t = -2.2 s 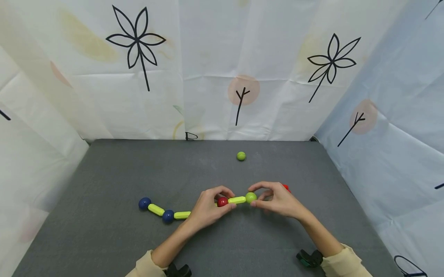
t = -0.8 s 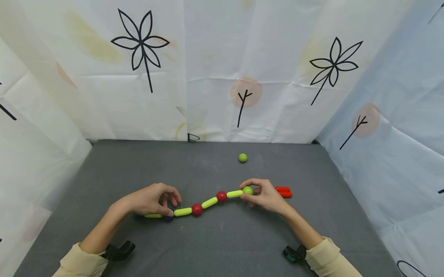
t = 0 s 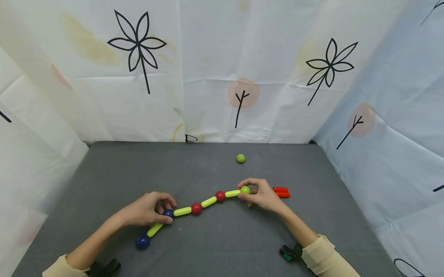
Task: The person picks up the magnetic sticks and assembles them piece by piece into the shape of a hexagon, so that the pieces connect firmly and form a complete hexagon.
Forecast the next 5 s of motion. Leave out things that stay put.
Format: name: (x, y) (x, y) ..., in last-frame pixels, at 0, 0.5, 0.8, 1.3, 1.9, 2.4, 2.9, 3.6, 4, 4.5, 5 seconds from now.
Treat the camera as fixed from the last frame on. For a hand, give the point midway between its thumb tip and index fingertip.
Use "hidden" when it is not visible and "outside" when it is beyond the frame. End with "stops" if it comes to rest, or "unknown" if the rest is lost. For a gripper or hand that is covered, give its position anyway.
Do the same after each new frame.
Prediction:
chain of yellow magnetic sticks and colored balls: (196, 209) (200, 209) (199, 209) (199, 204) (195, 199) (196, 198) (195, 198) (195, 199) stops
left hand: (173, 217) (182, 210) (188, 209) (197, 203) (197, 198) (196, 191) (221, 181) (236, 182) stops
right hand: (237, 194) (238, 193) (238, 194) (236, 192) (232, 189) (234, 184) (238, 182) (241, 181) (248, 179) (278, 186) (278, 184)

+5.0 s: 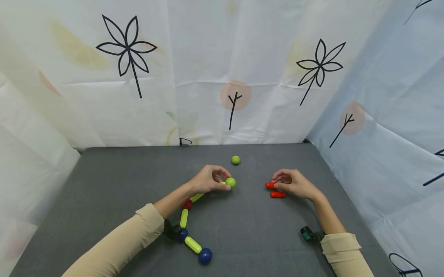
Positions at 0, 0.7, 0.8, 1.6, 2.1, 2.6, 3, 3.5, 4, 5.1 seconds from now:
red magnetic stick: (273, 185) (243, 182) (242, 183) (239, 185) (241, 186) (241, 186) (240, 186) (240, 185) (240, 185) (236, 191)
green magnetic ball: (236, 160) (236, 160) (236, 160) (236, 160) (236, 160) (234, 160) (233, 159) (246, 165) (254, 185) (245, 195)
right hand: (273, 184) (245, 182) (243, 182) (241, 184) (241, 160) (233, 159) (231, 160) (244, 166) (252, 187) (244, 198)

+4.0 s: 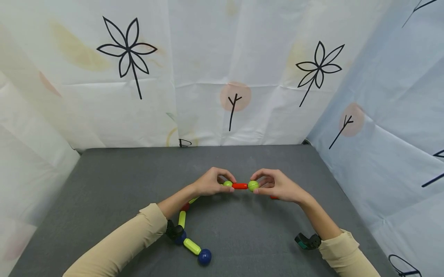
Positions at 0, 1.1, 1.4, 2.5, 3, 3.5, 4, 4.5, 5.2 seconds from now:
red magnetic stick: (239, 185) (235, 192) (235, 194) (233, 198) (233, 199) (234, 198) (234, 198) (233, 198) (232, 202)
green magnetic ball: (253, 185) (245, 196) (245, 198) (241, 204) (241, 205) (242, 204) (241, 204) (241, 205) (237, 210)
red magnetic stick: (275, 198) (275, 198) (275, 198) hidden (277, 195) (271, 194) (258, 210) (250, 217) (245, 225)
left hand: (234, 188) (231, 186) (237, 199) (240, 207) (240, 208) (240, 207) (241, 207) (240, 207) (227, 208)
right hand: (252, 188) (243, 199) (244, 200) (261, 196) (276, 197) (269, 197) (253, 211) (248, 210) (237, 207)

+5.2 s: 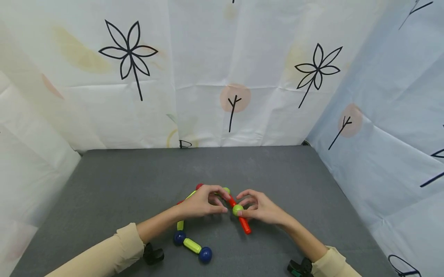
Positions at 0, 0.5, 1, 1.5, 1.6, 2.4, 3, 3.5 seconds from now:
chain of yellow magnetic sticks and colored balls: (181, 204) (180, 206) (179, 206) (181, 204) (181, 203) (182, 199) (186, 199) (187, 196)
red magnetic stick: (232, 202) (228, 198) (222, 196) (220, 196) (220, 196) (225, 191) (229, 188) (230, 186)
green magnetic ball: (237, 210) (233, 209) (225, 208) (223, 207) (223, 207) (232, 199) (236, 199) (239, 197)
red magnetic stick: (245, 225) (237, 224) (223, 224) (220, 222) (220, 222) (228, 212) (232, 210) (233, 207)
left hand: (227, 208) (200, 237) (205, 245) (206, 235) (202, 225) (192, 189) (196, 190) (196, 189)
right hand: (237, 207) (232, 208) (222, 208) (221, 207) (221, 205) (224, 192) (222, 184) (225, 183)

